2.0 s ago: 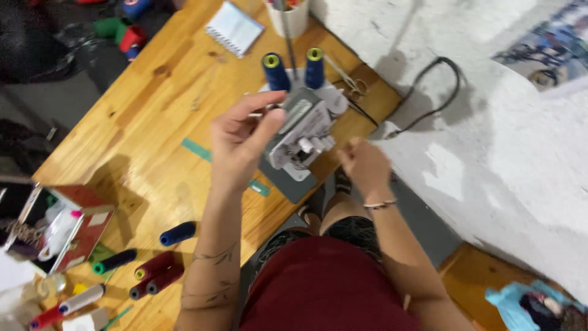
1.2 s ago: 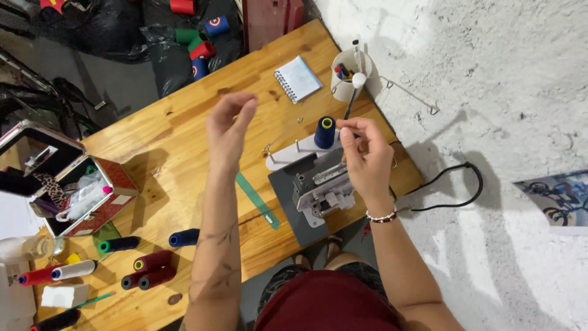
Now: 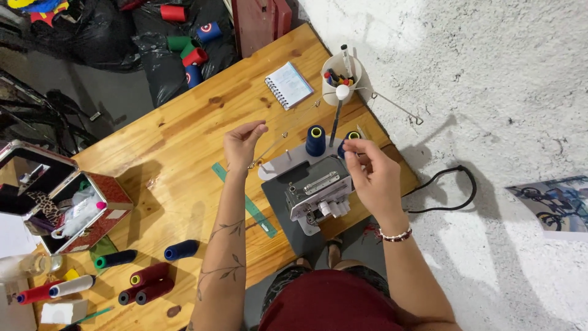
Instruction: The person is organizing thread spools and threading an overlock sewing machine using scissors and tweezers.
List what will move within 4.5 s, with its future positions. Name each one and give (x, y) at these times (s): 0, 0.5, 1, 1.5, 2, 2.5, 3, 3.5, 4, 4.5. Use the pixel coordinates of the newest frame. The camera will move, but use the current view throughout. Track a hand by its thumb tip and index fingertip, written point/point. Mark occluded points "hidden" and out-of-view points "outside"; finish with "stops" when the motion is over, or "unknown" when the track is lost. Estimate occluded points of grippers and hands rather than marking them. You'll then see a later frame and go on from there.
left hand: (266, 125)/(264, 119) (290, 171)/(290, 171) (298, 143)/(303, 132) (326, 140)/(316, 121) (315, 143)/(320, 125) (317, 142)/(323, 126) (316, 145)/(318, 121) (317, 146)/(317, 122) (317, 145)/(317, 120) (310, 144)/(320, 121)
right hand: (349, 153)/(345, 145) (284, 187)/(284, 166) (298, 192)/(297, 185) (299, 209)/(299, 202) (297, 206)/(300, 192) (289, 195)/(294, 180) (284, 185)/(296, 170) (285, 180)/(302, 164) (288, 174)/(304, 162) (305, 191)/(311, 175)

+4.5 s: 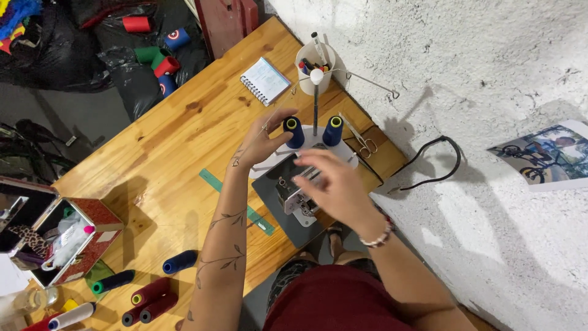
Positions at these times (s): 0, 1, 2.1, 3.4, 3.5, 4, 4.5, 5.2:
left hand: (292, 135)/(299, 110) (363, 156)/(361, 144) (342, 129)/(342, 140) (339, 125)/(334, 130) (341, 123)/(335, 132) (338, 130)/(328, 121) (341, 133)/(335, 125) (315, 222)/(313, 216)
right hand: (293, 181)/(297, 164) (374, 143)/(370, 136) (379, 133)/(375, 133) (357, 130)/(352, 125) (356, 131)/(351, 126) (352, 131)/(345, 130) (343, 134)/(342, 131) (359, 160)/(359, 157)

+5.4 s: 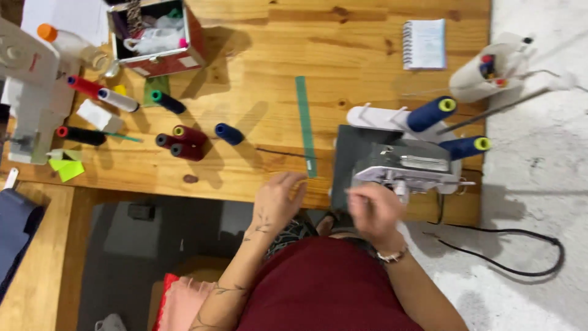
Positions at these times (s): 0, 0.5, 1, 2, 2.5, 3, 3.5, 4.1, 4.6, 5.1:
navy thread cone with blue core: (229, 134) (229, 134) (245, 121) (399, 109) (401, 116) stops
left hand: (306, 187)/(308, 178) (225, 151)/(205, 129) (245, 125)/(240, 103) (397, 126)/(415, 99) (391, 114)/(405, 122) (392, 110)/(391, 110) (372, 99)/(366, 106) (369, 128)/(380, 134) (376, 135)/(374, 130) (380, 103)/(382, 110)
right hand: (350, 195)/(348, 191) (242, 149)/(239, 133) (256, 146)/(255, 145) (363, 140)/(367, 146) (393, 117)/(393, 123) (408, 118)/(406, 125) (416, 124)/(414, 129) (373, 122)/(373, 125) (391, 123)/(389, 128) (402, 125)/(398, 127)

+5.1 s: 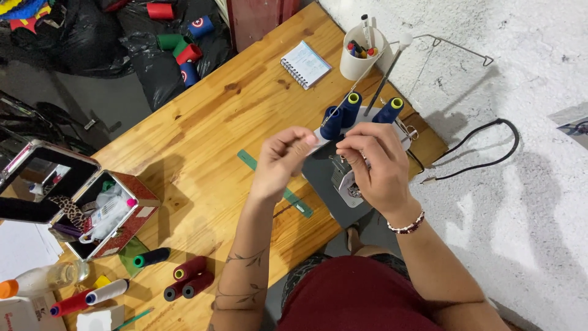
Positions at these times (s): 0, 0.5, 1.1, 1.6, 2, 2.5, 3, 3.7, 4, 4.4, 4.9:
left hand: (312, 137)/(318, 140) (326, 83)/(330, 84) (345, 78)/(348, 80) (346, 79)/(349, 82) (352, 84)/(354, 87) (354, 106)/(345, 81) (330, 91)/(331, 86) (413, 146)/(413, 132) (385, 145)/(388, 140) (372, 151)/(375, 149) (395, 140)/(398, 137)
right hand: (339, 143)/(337, 146) (370, 141)/(370, 138) (386, 134)/(383, 131) (384, 122)/(384, 119) (362, 98)/(373, 85) (395, 99)/(397, 96) (404, 120)/(405, 119) (411, 138)/(414, 138) (390, 137)/(387, 138) (361, 142)/(362, 147) (401, 132)/(399, 132)

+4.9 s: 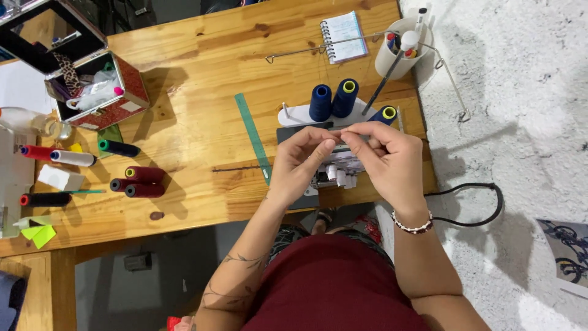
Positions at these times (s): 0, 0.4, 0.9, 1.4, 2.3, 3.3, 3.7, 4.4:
left hand: (336, 141)/(343, 140) (350, 134)/(357, 132) (361, 134)/(366, 127) (362, 130)/(370, 124) (360, 129)/(367, 119) (362, 165)/(364, 159) (367, 168)/(372, 158) (305, 117)/(326, 124)
right hand: (344, 135)/(343, 134) (356, 133)/(357, 128) (358, 129)/(364, 125) (367, 123)/(374, 117) (355, 135)/(365, 129) (358, 158)/(358, 150) (369, 145)/(371, 149) (334, 170)/(340, 172)

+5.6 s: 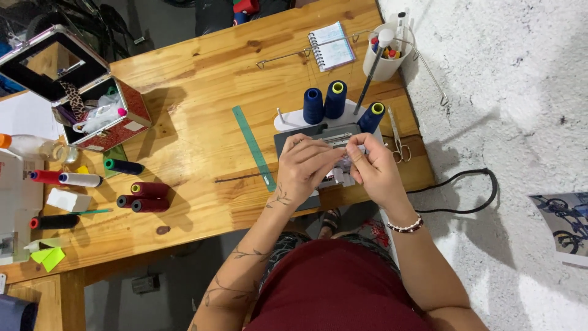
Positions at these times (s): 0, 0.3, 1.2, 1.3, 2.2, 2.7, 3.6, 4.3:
left hand: (338, 157)/(345, 151) (338, 157)/(339, 155) (330, 150)/(331, 149) (325, 148)/(324, 145) (351, 161)/(348, 136) (347, 161)/(338, 135) (335, 137)/(337, 136) (367, 154)/(372, 153)
right hand: (352, 146)/(345, 153) (355, 146)/(347, 145) (341, 146)/(347, 151) (355, 144)/(360, 150) (401, 137)/(397, 142) (405, 135)/(402, 136) (431, 134)/(430, 138) (455, 137)/(448, 140)

